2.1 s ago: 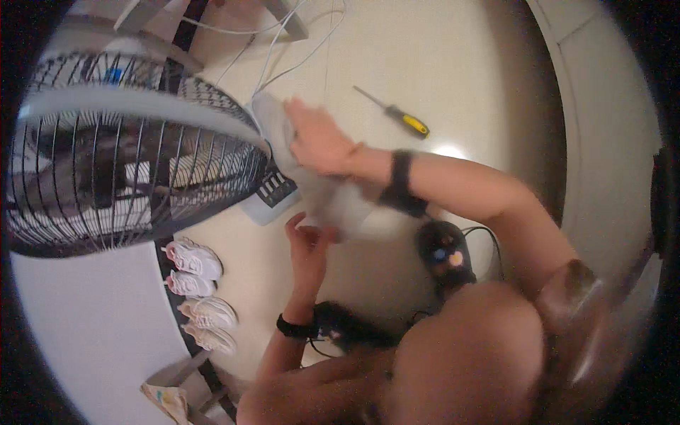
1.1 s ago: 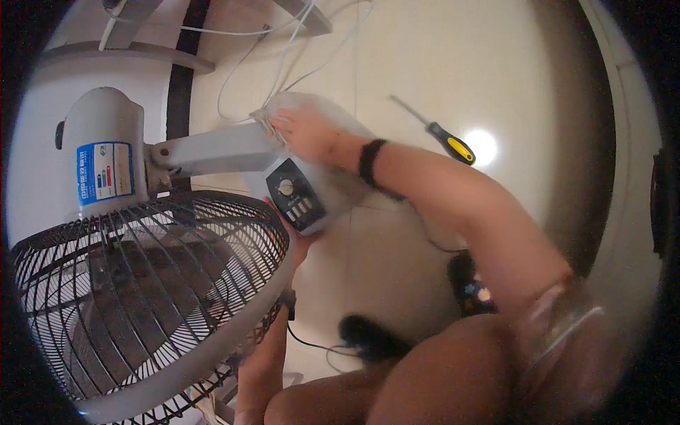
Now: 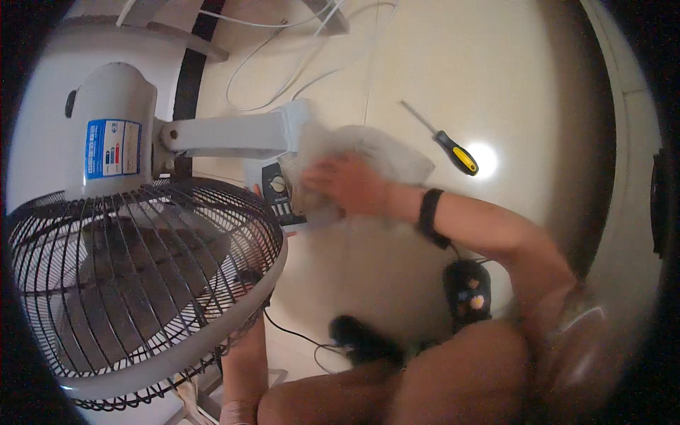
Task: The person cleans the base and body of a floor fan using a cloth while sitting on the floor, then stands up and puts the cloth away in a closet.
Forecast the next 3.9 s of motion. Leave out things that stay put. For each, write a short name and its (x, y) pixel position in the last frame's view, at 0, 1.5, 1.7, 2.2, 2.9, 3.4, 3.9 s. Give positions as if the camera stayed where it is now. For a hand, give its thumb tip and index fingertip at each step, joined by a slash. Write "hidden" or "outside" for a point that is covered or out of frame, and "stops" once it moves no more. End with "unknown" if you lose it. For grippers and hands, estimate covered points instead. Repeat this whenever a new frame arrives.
grey electric fan: (149, 186) (163, 193) (162, 182) (167, 170) (171, 184) (176, 191) (176, 200)
light grey cloth: (361, 154) (406, 179) (387, 176) (376, 180) (402, 192) (374, 197) (365, 193)
left hand: (301, 228)/(258, 185) (306, 231)/(258, 179) (299, 231)/(250, 179) (300, 230)/(251, 179) (299, 206)/(242, 182) (302, 212)/(245, 185) (300, 211)/(242, 187)
right hand: (329, 188)/(313, 176) (341, 141)/(339, 126) (312, 180)/(307, 167) (333, 132)/(339, 118) (340, 192)/(344, 177) (307, 157)/(308, 141) (310, 158)/(303, 141)

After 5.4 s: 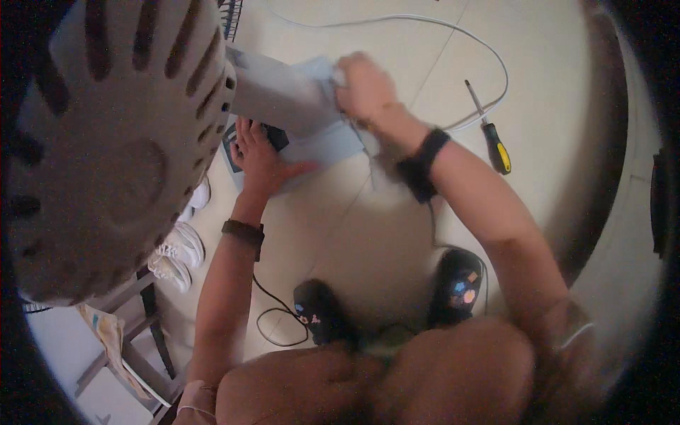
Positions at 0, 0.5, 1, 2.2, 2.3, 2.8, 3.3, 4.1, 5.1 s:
grey electric fan: (165, 112) (167, 106) hidden (192, 95) (196, 77) (196, 69) (197, 61) (195, 71) (199, 59)
light grey cloth: (382, 149) (400, 166) (388, 155) (390, 164) (393, 164) (405, 158) (397, 162) (401, 159) (394, 142)
right hand: (341, 84)/(344, 71) (350, 122)/(349, 103) (340, 88)/(347, 71) (361, 107)/(378, 101) (358, 103)/(372, 97) (328, 118)/(343, 104) (356, 93)/(373, 84) (341, 104)/(358, 93) (400, 68)/(414, 68)

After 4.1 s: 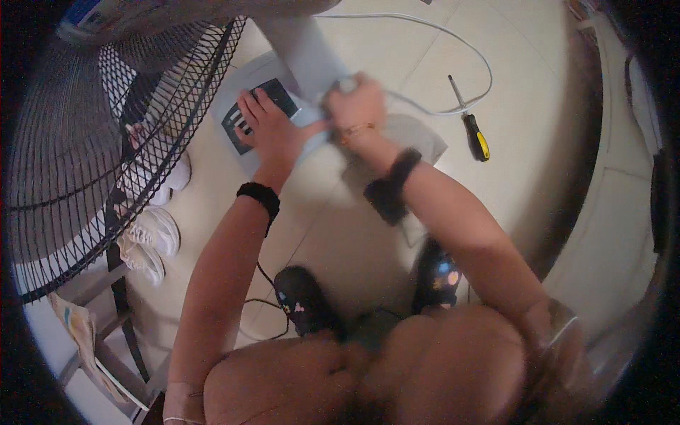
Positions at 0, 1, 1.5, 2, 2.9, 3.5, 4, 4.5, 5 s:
grey electric fan: (202, 37) (209, 26) (213, 20) (220, 20) (234, 21) stops
light grey cloth: (388, 143) (381, 128) (374, 131) (371, 122) (353, 175) (327, 181) (335, 177) stops
right hand: (334, 88)/(350, 80) (393, 59)/(405, 62) (345, 57)/(356, 50) (342, 51)/(346, 36) (345, 173)/(338, 140) (345, 155)/(336, 113) (347, 121)/(358, 74) (332, 158)/(320, 121) (340, 141)/(334, 103)

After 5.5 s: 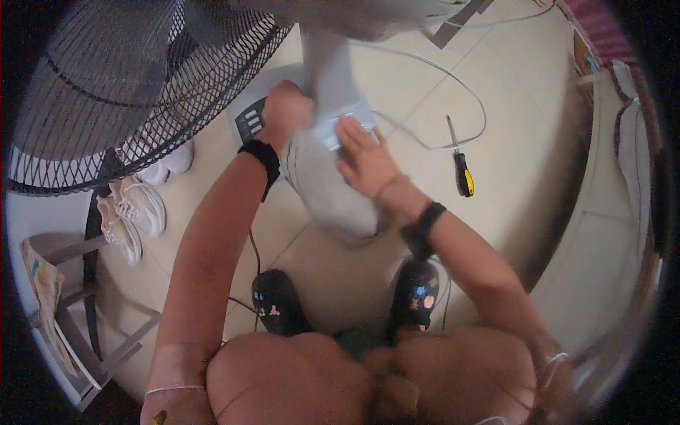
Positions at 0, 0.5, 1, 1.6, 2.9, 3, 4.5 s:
light grey cloth: (326, 191) (326, 190) (325, 188) (326, 186) (331, 187) (331, 187) (341, 198)
left hand: (302, 112)/(295, 104) (301, 100)/(293, 97) (302, 107)/(293, 99) (301, 96)/(294, 94) (291, 126)/(296, 127) (289, 127)/(294, 128) (321, 116)/(313, 110)

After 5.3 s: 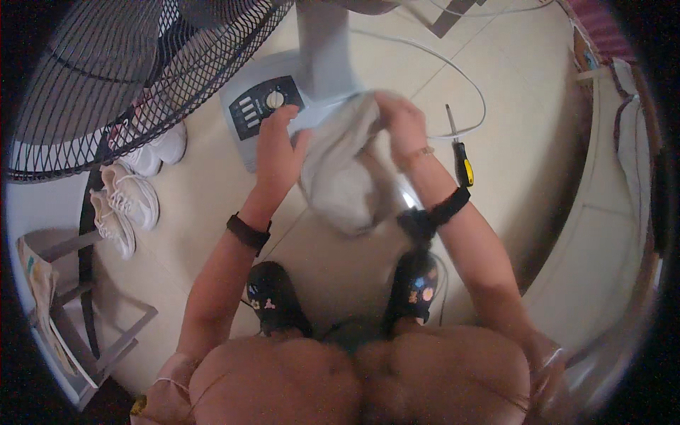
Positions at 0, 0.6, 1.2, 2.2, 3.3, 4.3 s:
grey electric fan: (313, 27) (313, 27) (313, 27) (313, 27) (313, 27) (155, 35)
light grey cloth: (342, 165) (342, 186) (341, 181) (327, 184) (344, 182) (327, 177)
left hand: (306, 128)/(295, 108) (306, 145)/(306, 122) (303, 149)/(304, 122) (268, 160)/(276, 132) (271, 159)/(277, 131) (274, 109)/(244, 86)
right hand: (373, 96)/(367, 101) (327, 113)/(322, 105) (342, 109)/(338, 102) (338, 131)/(335, 124) (363, 117)/(361, 111) (330, 106)/(330, 102)

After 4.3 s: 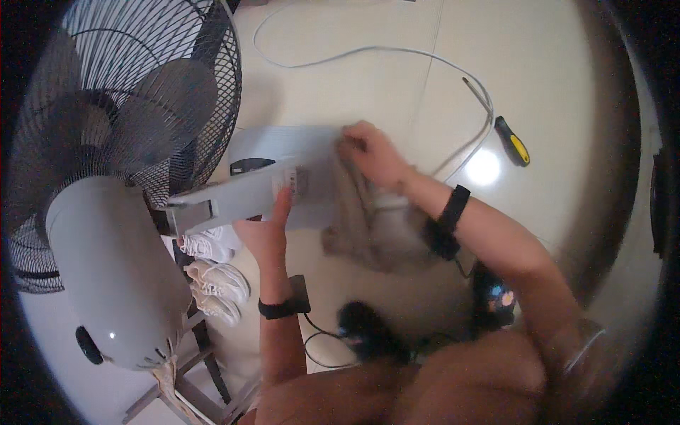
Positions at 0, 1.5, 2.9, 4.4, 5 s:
grey electric fan: (149, 202) (153, 208) (161, 215) (170, 178) (198, 111)
light grey cloth: (372, 218) (375, 212) (374, 207) (370, 229) (369, 233)
left hand: (287, 187)/(252, 177) (293, 191)/(256, 179) (299, 192)/(254, 178) (296, 190)/(253, 156) (323, 108)/(264, 109)
right hand: (342, 147)/(342, 141) (288, 152)/(290, 149) (334, 153)/(333, 150) (350, 203)/(342, 199) (360, 197)/(354, 209)

